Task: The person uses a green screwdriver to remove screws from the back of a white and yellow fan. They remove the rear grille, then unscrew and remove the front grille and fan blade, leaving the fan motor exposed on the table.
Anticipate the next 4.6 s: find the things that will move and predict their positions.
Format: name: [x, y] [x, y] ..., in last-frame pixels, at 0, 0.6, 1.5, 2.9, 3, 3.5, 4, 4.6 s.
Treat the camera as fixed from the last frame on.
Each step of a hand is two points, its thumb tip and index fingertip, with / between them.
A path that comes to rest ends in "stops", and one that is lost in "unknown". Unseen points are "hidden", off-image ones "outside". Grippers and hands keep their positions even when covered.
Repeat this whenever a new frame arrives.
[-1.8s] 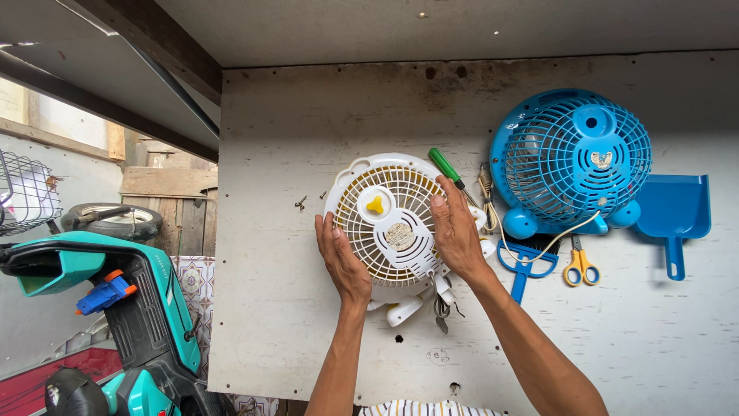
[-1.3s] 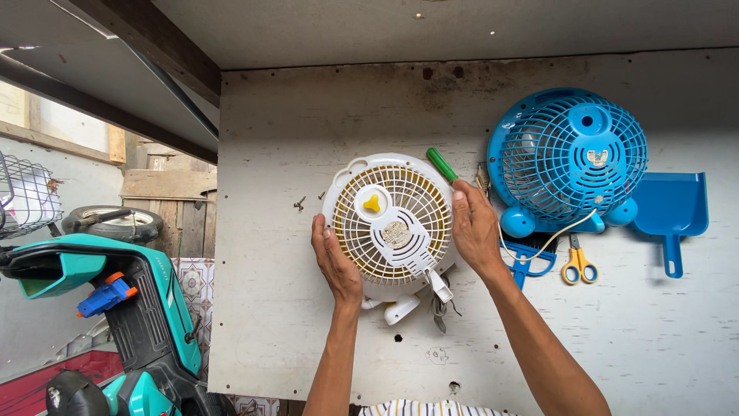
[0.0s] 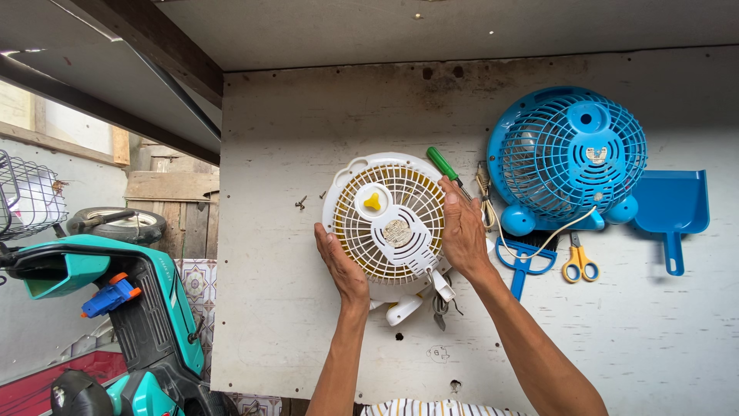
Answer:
white and yellow fan: [389, 226] [389, 227] [391, 229] [378, 237] [380, 236] [404, 237] stops
round white front grille: hidden hidden hidden hidden hidden [366, 229] [379, 229] [388, 229]
left hand: [332, 242]/[320, 223] [335, 243]/[324, 222] [326, 235]/[344, 229] [317, 244]/[349, 226] [317, 246]/[350, 218] [369, 256]/[356, 200] [409, 247]/[379, 207] [422, 245]/[391, 209]
right hand: [450, 196]/[438, 181] [448, 199]/[442, 183] [393, 269]/[437, 194] [433, 241]/[438, 189] [443, 239]/[441, 188] [470, 229]/[433, 219] [434, 245]/[419, 234] [449, 238]/[451, 215]

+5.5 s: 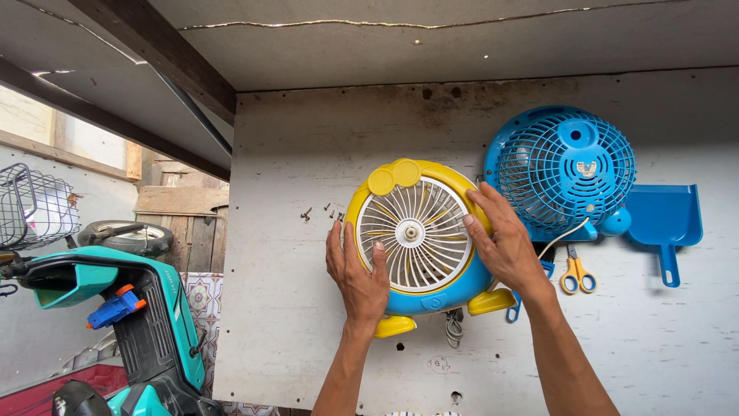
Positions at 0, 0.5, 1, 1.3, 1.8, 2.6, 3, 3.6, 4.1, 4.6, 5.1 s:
green screwdriver: hidden hidden hidden hidden [432, 161] [443, 148] [468, 116] [448, 201] [430, 222] [422, 230] [424, 233]
left hand: [380, 245]/[348, 225] [404, 250]/[376, 226] [415, 247]/[383, 225] [420, 230]/[399, 204] [432, 184]/[423, 157] [419, 176]/[419, 156] [408, 209]/[410, 188] [419, 247]/[409, 226] [423, 243]/[415, 227] [421, 246]/[414, 235] [423, 244]/[419, 233]
right hand: [465, 220]/[471, 193] [456, 224]/[463, 203] [468, 207]/[467, 203] [468, 166]/[466, 162] [440, 160]/[436, 159] [441, 159]/[446, 147] [463, 128]/[469, 109] [444, 206]/[459, 182] [422, 231]/[438, 212] [411, 240]/[420, 214] [418, 243]/[416, 216]

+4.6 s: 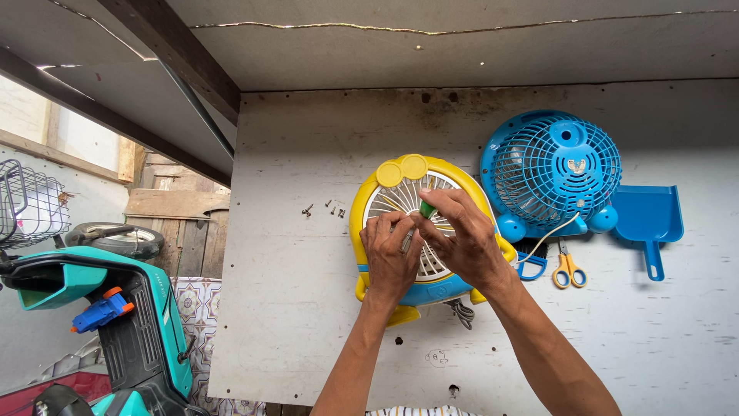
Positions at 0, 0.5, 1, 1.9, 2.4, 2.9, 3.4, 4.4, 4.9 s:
right hand: [415, 223]/[425, 194] [421, 225]/[421, 196] [424, 225]/[424, 198] [426, 219]/[426, 189] [423, 219]/[427, 186] [426, 220]/[427, 192] [430, 214]/[433, 185] [427, 219]/[430, 192] [429, 215]/[440, 178]

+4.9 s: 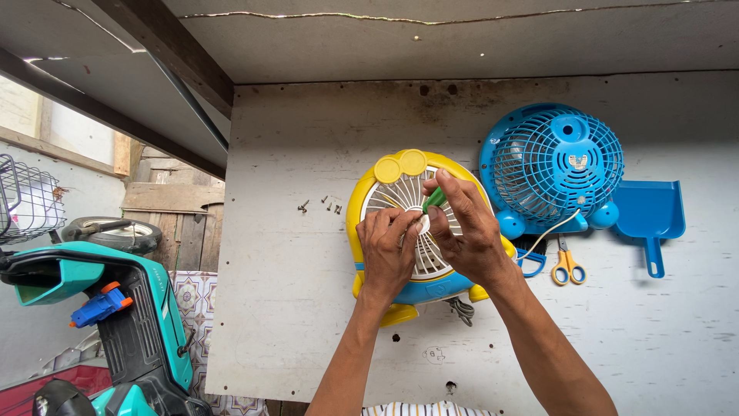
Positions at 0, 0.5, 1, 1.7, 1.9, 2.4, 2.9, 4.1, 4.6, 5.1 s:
green screwdriver: [433, 201] [433, 199] [430, 202] [399, 210] [391, 212] [354, 217] [304, 214] [358, 194] [447, 210] [473, 216]
screw with white cap washer: hidden hidden [405, 220] [375, 219] [367, 222] [321, 231] [289, 227] hidden [316, 214] [316, 214]
left hand: [421, 224]/[419, 214] [420, 223]/[418, 213] [407, 224]/[407, 214] [374, 227]/[375, 214] [366, 229]/[365, 217] [329, 233]/[329, 221] [296, 226]/[294, 220] [316, 216]/[313, 206] [413, 238]/[398, 216] [434, 243]/[389, 205]
right hand: [427, 213]/[439, 176] [424, 210]/[435, 173] [429, 211]/[440, 174] [405, 214]/[413, 182] [395, 218]/[403, 186] [354, 224]/[368, 184] [304, 223]/[307, 205] [356, 202]/[367, 180] [445, 212]/[472, 183] [471, 215]/[506, 185]

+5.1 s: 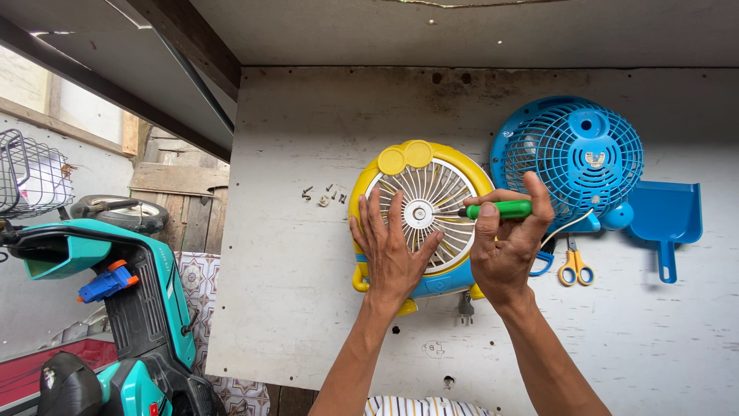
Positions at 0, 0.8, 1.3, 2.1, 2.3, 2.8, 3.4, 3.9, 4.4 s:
green screwdriver: [487, 210] [486, 176] [481, 185] [483, 191] [490, 191] [519, 188] [544, 161] [524, 73] [499, 45]
round white front grille: [419, 214] [416, 216] [422, 215] [418, 217] [419, 217] [436, 217] [451, 189] [440, 87] [429, 58]
left hand: [443, 237]/[399, 196] [448, 276]/[402, 198] [449, 288]/[412, 202] [449, 285]/[423, 219] [452, 288]/[424, 221] [398, 219]/[381, 199] [394, 181]/[388, 165] [388, 80]/[379, 53] [378, 53]/[380, 32]
right hand: [485, 209]/[524, 179] [473, 179]/[500, 150] [469, 190]/[489, 167] [464, 191]/[478, 195] [473, 191]/[481, 201] [501, 185]/[498, 191] [520, 159]/[522, 159] [503, 72]/[517, 65] [486, 46]/[491, 47]

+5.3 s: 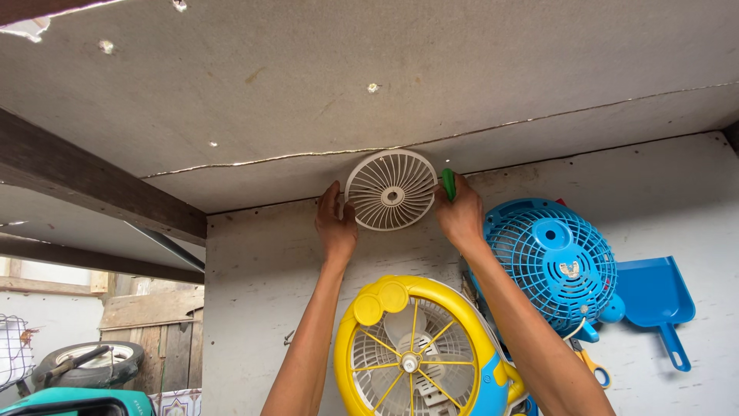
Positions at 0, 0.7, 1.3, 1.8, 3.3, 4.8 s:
green screwdriver: [448, 185] [493, 291] [464, 386] [471, 393] [449, 405] [461, 411]
round white front grille: [391, 192] [396, 211] stops
left hand: [348, 203]/[337, 182] [378, 353]/[374, 334] [420, 401]/[415, 380] [431, 404]/[428, 385] [434, 404]/[430, 384] [444, 399]/[439, 383]
right hand: [437, 186]/[443, 177] [480, 292]/[464, 281] [457, 389]/[454, 344] [465, 402]/[463, 353] [427, 406]/[449, 376] outside/[452, 381]

